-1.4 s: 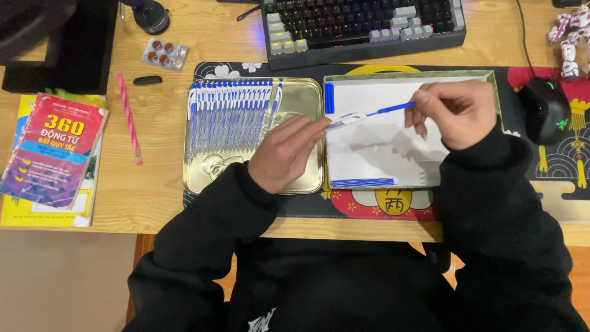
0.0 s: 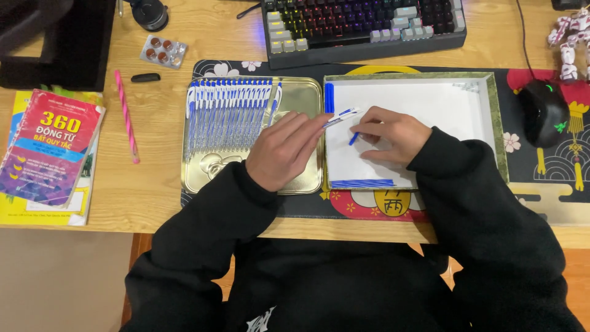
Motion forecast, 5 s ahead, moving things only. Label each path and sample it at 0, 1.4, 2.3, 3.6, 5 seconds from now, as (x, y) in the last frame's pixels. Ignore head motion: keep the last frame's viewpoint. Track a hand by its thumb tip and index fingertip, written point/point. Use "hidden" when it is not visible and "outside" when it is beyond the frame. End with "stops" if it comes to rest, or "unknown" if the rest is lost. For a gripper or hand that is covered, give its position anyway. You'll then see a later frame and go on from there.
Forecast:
blue pen plunger: (354, 138) hidden (338, 96) (341, 108) (332, 96)
right hand: (361, 152)/(357, 132) (345, 115)/(339, 95) (347, 115)/(340, 105) (349, 124)/(343, 102) (336, 110)/(337, 103)

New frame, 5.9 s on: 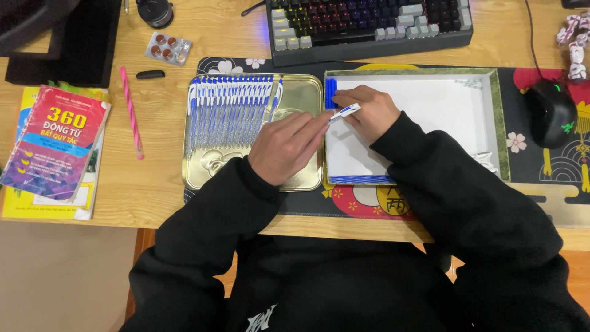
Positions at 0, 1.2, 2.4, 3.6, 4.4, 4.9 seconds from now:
clear pen with white and blue clip: (336, 116) (331, 115) (321, 138) hidden hidden hidden
thin blue ink refill: hidden hidden (359, 134) (359, 136) (361, 143) (360, 151)
left hand: (324, 127)/(332, 116) (312, 120)/(321, 115) (324, 143)/(352, 131) (323, 136)/(336, 127) (325, 137)/(340, 130) (322, 144)/(335, 137)
right hand: (340, 110)/(336, 100) (347, 118)/(340, 110) (381, 132)/(377, 134) (383, 150)/(376, 146) (378, 185)/(368, 168) (377, 188)/(362, 174)

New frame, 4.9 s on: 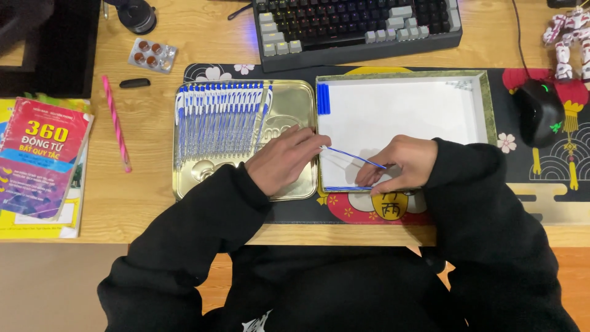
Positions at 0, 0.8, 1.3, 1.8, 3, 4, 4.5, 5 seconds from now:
thin blue ink refill: (355, 158) (351, 160) (346, 157) (360, 153) (356, 186) hidden hidden hidden
left hand: (316, 152)/(329, 144) (315, 154)/(331, 149) (317, 155)/(330, 149) (316, 154)/(329, 148) (315, 152)/(328, 140) (332, 160)/(329, 162) (321, 147)/(326, 155) (316, 142)/(323, 151)
right hand: (373, 195)/(357, 181) (366, 198)/(353, 185) (360, 161)/(353, 167) (379, 157)/(376, 157) (346, 175)/(343, 172) (345, 162)/(342, 155) (455, 103)/(461, 104) (484, 79)/(495, 85)

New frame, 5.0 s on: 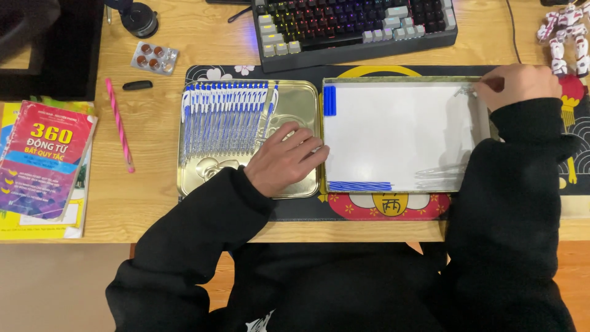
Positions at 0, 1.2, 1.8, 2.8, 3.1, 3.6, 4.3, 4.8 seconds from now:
clear pen with white and blue clip: hidden hidden hidden hidden (336, 149) (465, 147) (451, 169) (447, 168)
left hand: (315, 139)/(321, 149) (318, 147)/(320, 152) (320, 147)/(321, 152) (327, 161)/(328, 158) (327, 155)/(338, 151) (314, 136)/(335, 131) (316, 139)/(324, 140) (312, 143)/(324, 136)
right hand: (478, 77)/(490, 82) (350, 138)/(335, 110) (344, 144)/(334, 110) (334, 161)/(330, 153) (342, 153)/(335, 152) (506, 155)/(500, 144) (470, 179)/(459, 173) (466, 178)/(454, 151)

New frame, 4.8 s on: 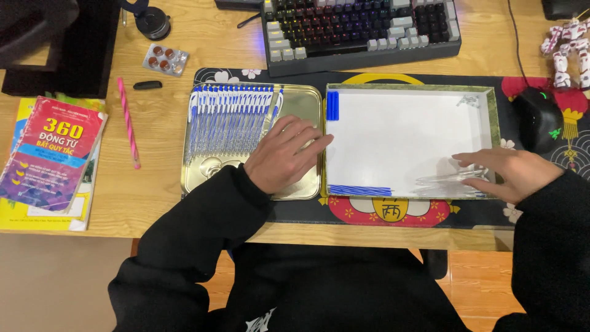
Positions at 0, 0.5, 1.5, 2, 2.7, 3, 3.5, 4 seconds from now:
clear pen with white and blue clip: (276, 113) (276, 113) (282, 107) (290, 115) (318, 132) (321, 132) (327, 142) (335, 159)
blue pen plunger: hidden hidden (285, 94) (299, 95) (338, 109) (340, 112) (350, 124) hidden
left hand: (316, 145)/(327, 139) (301, 137)/(311, 114) (277, 127)/(277, 117) (288, 129)/(287, 115) (320, 143)/(325, 127) (319, 146)/(325, 126) (323, 155)/(331, 136) (327, 170)/(341, 155)
right hand: (469, 186)/(457, 159) (421, 157)/(413, 140) (345, 163)/(347, 156) (344, 163)/(344, 157) (325, 176)/(318, 171) (321, 179)/(315, 175) (342, 163)/(340, 168) (358, 137)/(377, 166)

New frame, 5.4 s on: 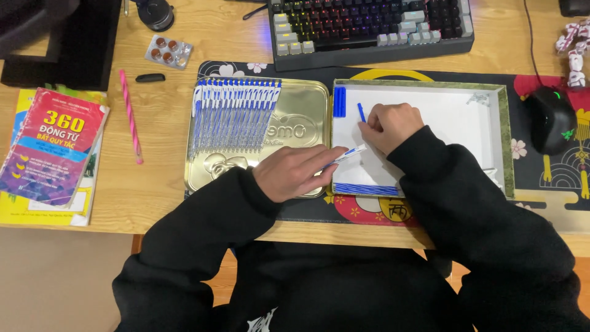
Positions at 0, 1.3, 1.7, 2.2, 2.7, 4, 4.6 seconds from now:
blue pen plunger: (361, 113) (343, 101) stops
right hand: (363, 123)/(371, 125) (345, 116)/(346, 103) (343, 115)/(345, 97) (342, 116)/(343, 95) (344, 119)/(346, 101) (341, 121)/(343, 95) (346, 114)/(345, 96)

